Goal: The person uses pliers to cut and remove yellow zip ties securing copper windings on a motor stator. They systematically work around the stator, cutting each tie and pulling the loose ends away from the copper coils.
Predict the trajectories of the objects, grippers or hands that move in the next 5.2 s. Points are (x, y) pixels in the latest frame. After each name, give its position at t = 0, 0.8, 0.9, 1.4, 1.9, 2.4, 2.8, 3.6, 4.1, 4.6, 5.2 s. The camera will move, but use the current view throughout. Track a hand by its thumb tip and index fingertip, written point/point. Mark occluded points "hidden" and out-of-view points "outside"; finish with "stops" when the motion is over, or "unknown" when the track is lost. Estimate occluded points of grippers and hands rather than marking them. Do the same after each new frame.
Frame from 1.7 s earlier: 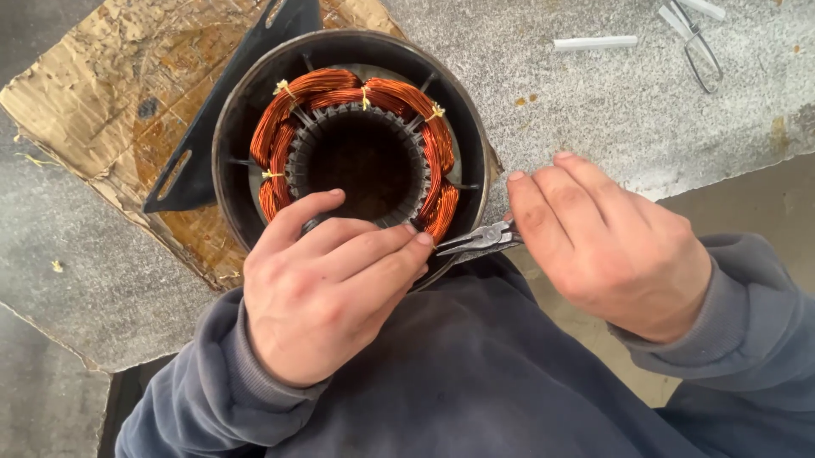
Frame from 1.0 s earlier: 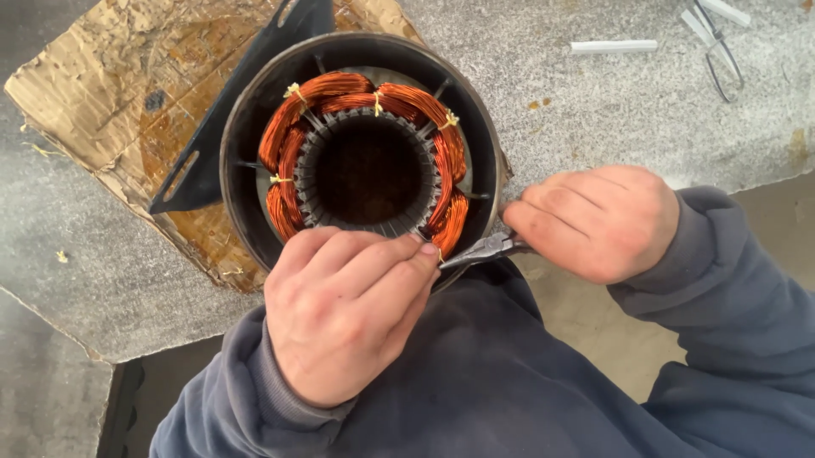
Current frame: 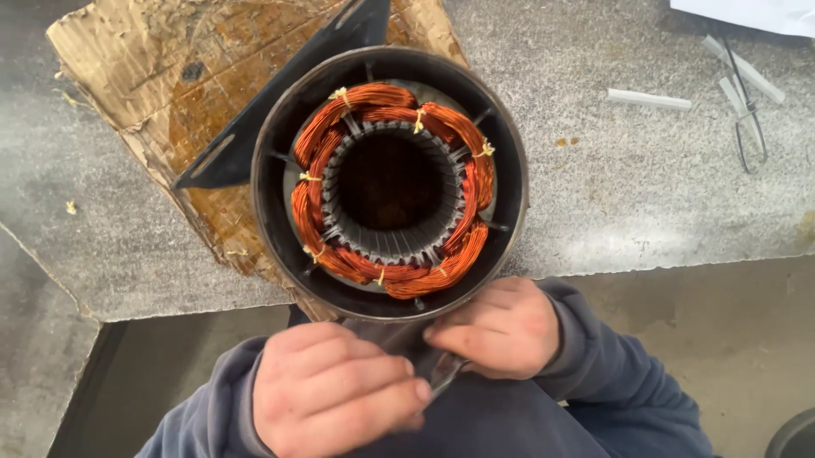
needle-nose pliers: (444, 369) (558, 292) (552, 292) (529, 245) (523, 236) (515, 243) (511, 239) (509, 234) (511, 244) (559, 310) (485, 326)
yellow tie piece: (313, 273) (75, 145) stops
yellow tie piece: (441, 270) (441, 270) (441, 270) hidden hidden hidden hidden (453, 251) (453, 262) (527, 318) hidden
right hand: (448, 348)/(435, 330) (587, 269)/(564, 247) (585, 260)/(565, 241) (594, 238)/(572, 200) (579, 217)/(566, 187) (573, 230)/(561, 200) (570, 234)/(557, 203) (568, 204)/(554, 183) (570, 210)/(554, 201) (549, 283)/(561, 269) (499, 291)/(481, 281)

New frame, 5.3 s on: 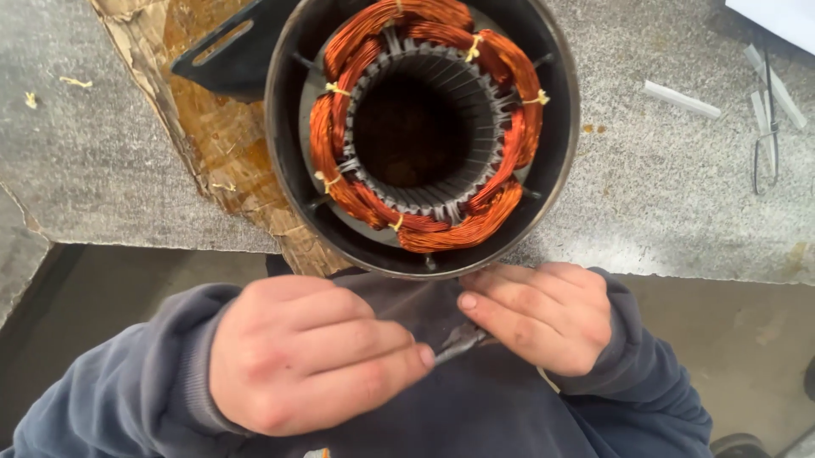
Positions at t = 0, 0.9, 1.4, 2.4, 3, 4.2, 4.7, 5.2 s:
needle-nose pliers: (463, 340) (512, 257) (482, 239) (495, 237) (478, 237) (442, 316) (488, 303) (534, 252)
left hand: (381, 378)/(419, 349) (189, 196)/(219, 188) (389, 238)/(375, 208) (382, 236)/(365, 224) (368, 250)/(351, 245) (383, 368)/(416, 345) (260, 283)/(280, 266) (82, 170)/(112, 164)
right hand: (490, 315)/(470, 298) (564, 252)/(541, 219) (539, 248)/(524, 199) (544, 202)/(532, 185) (532, 187)/(483, 190) (439, 294)/(433, 273) (514, 315)/(479, 283) (598, 264)/(573, 210)

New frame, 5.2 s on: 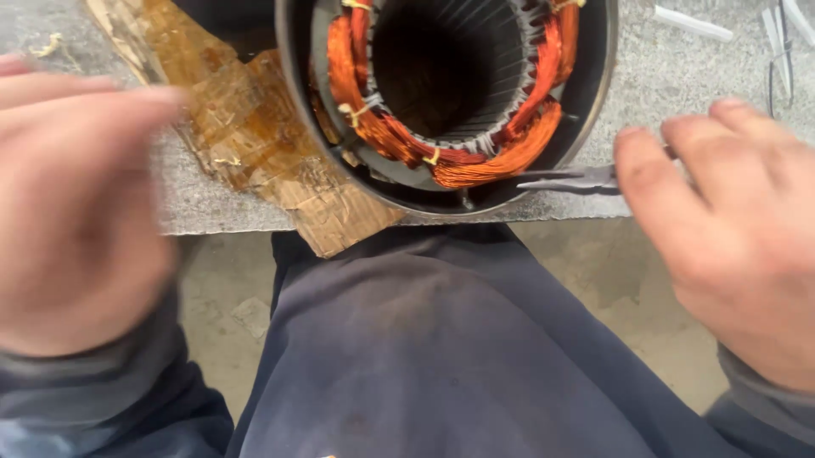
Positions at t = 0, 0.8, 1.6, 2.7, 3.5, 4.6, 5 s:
needle-nose pliers: (591, 181) (564, 181) (572, 177) (515, 295) (489, 271) (798, 187) (740, 151)
motor stator with copper windings: (446, 57) (446, 57) (446, 57) (446, 57) (446, 57) (533, 87) (516, 104)
left hand: (124, 126)/(159, 114) (460, 179)/(431, 166) (463, 177)/(431, 173) (421, 203)/(424, 181) (431, 297)/(498, 265) outside (290, 54)/outside
right hand: (660, 182)/(633, 127) (633, 191)/(612, 139) (639, 160)/(611, 138) (525, 225)/(519, 236) (489, 268)/(471, 240) (737, 170)/(718, 140) (704, 147)/(705, 109)

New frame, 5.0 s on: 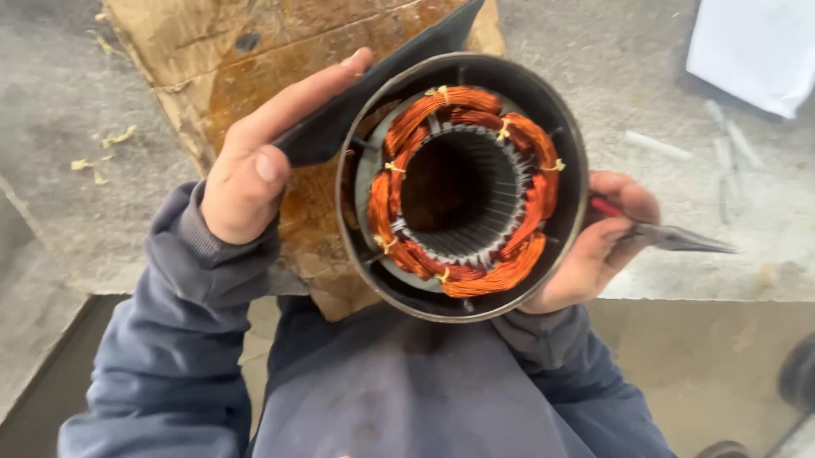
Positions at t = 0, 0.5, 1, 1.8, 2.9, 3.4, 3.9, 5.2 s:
needle-nose pliers: (665, 237) (697, 104) (627, 204) (542, 247) (534, 247) (525, 256) (521, 256) (528, 246)
motor stator with copper windings: (462, 187) (474, 157) (448, 146) stops
knotted yellow tie: (443, 276) (443, 276) (443, 276) (443, 276) (443, 276) (493, 244) (490, 246) (496, 252)
left hand: (271, 150)/(351, 65) (337, 269)/(342, 136) (387, 256)/(400, 220) (465, 235)/(473, 218) (469, 239)/(482, 217) (484, 311)/(482, 221) (480, 279)/(472, 226) (471, 260)/(465, 237)
right hand: (636, 230)/(640, 196) (658, 116)/(665, 72) (603, 183)/(617, 162) (592, 242)/(578, 188) (584, 242)/(571, 189) (576, 242)/(533, 222) (560, 239)/(526, 236) (555, 251)/(541, 236)

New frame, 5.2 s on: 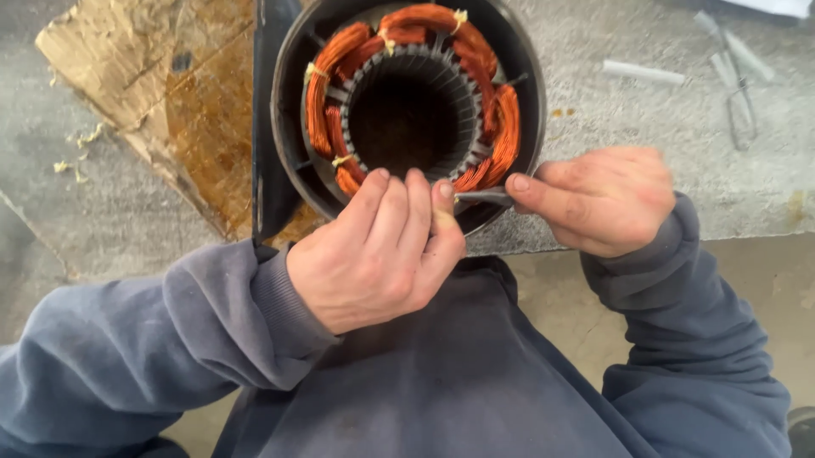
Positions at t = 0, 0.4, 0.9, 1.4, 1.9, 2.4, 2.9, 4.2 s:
needle-nose pliers: (502, 196) (541, 219) (446, 290) (429, 303) (466, 282) (537, 257) (509, 209) (532, 198)
knotted yellow tie: (456, 198) (504, 214) hidden hidden hidden hidden hidden hidden
left hand: (436, 214)/(423, 191) (433, 243)/(420, 174) (414, 323)/(432, 293) (362, 333)/(398, 309) (8, 189)/outside outside (425, 196)/(404, 183) (415, 183)/(425, 174)
right hand: (533, 198)/(510, 181) (539, 215)/(546, 200) (453, 289)/(431, 259) (430, 312)/(402, 284) (470, 287)/(440, 268) (526, 258)/(523, 227) (561, 203)/(553, 185) (596, 221)/(583, 183)

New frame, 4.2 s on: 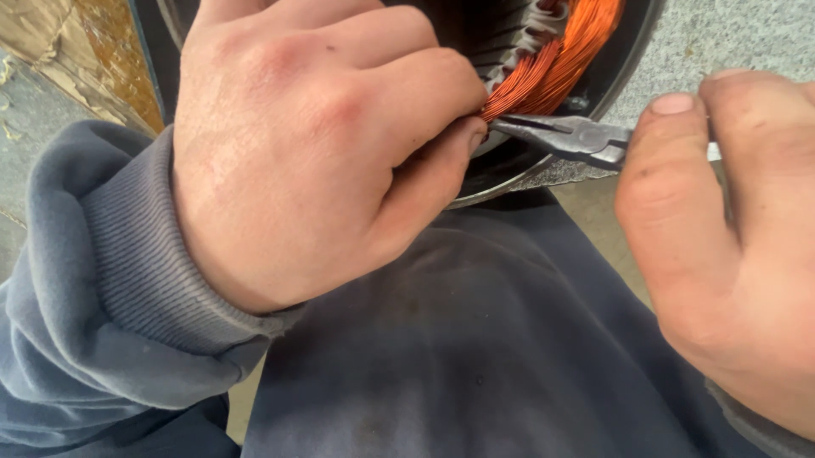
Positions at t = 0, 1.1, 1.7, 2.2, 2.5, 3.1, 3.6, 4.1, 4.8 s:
needle-nose pliers: (588, 140) (670, 218) (521, 237) (572, 132) (578, 110) (550, 103) (552, 98) (710, 215) (556, 128)
yellow tie piece: hidden (577, 252) (338, 223) (69, 191) stops
left hand: (417, 138)/(431, 122) (428, 162)/(423, 107) (379, 290)/(406, 255) outside (275, 145)/(299, 105) (434, 115)/(449, 86) (441, 122)/(444, 83) (436, 139)/(429, 99) (434, 144)/(407, 126)
right hand: (688, 165)/(673, 109) (683, 175)/(677, 172) (582, 213)/(545, 166) (676, 146)/(638, 70) (693, 139)/(654, 44) (669, 91)/(651, 27) (647, 105)/(656, 48) (756, 193)/(755, 170) (657, 131)/(640, 61)

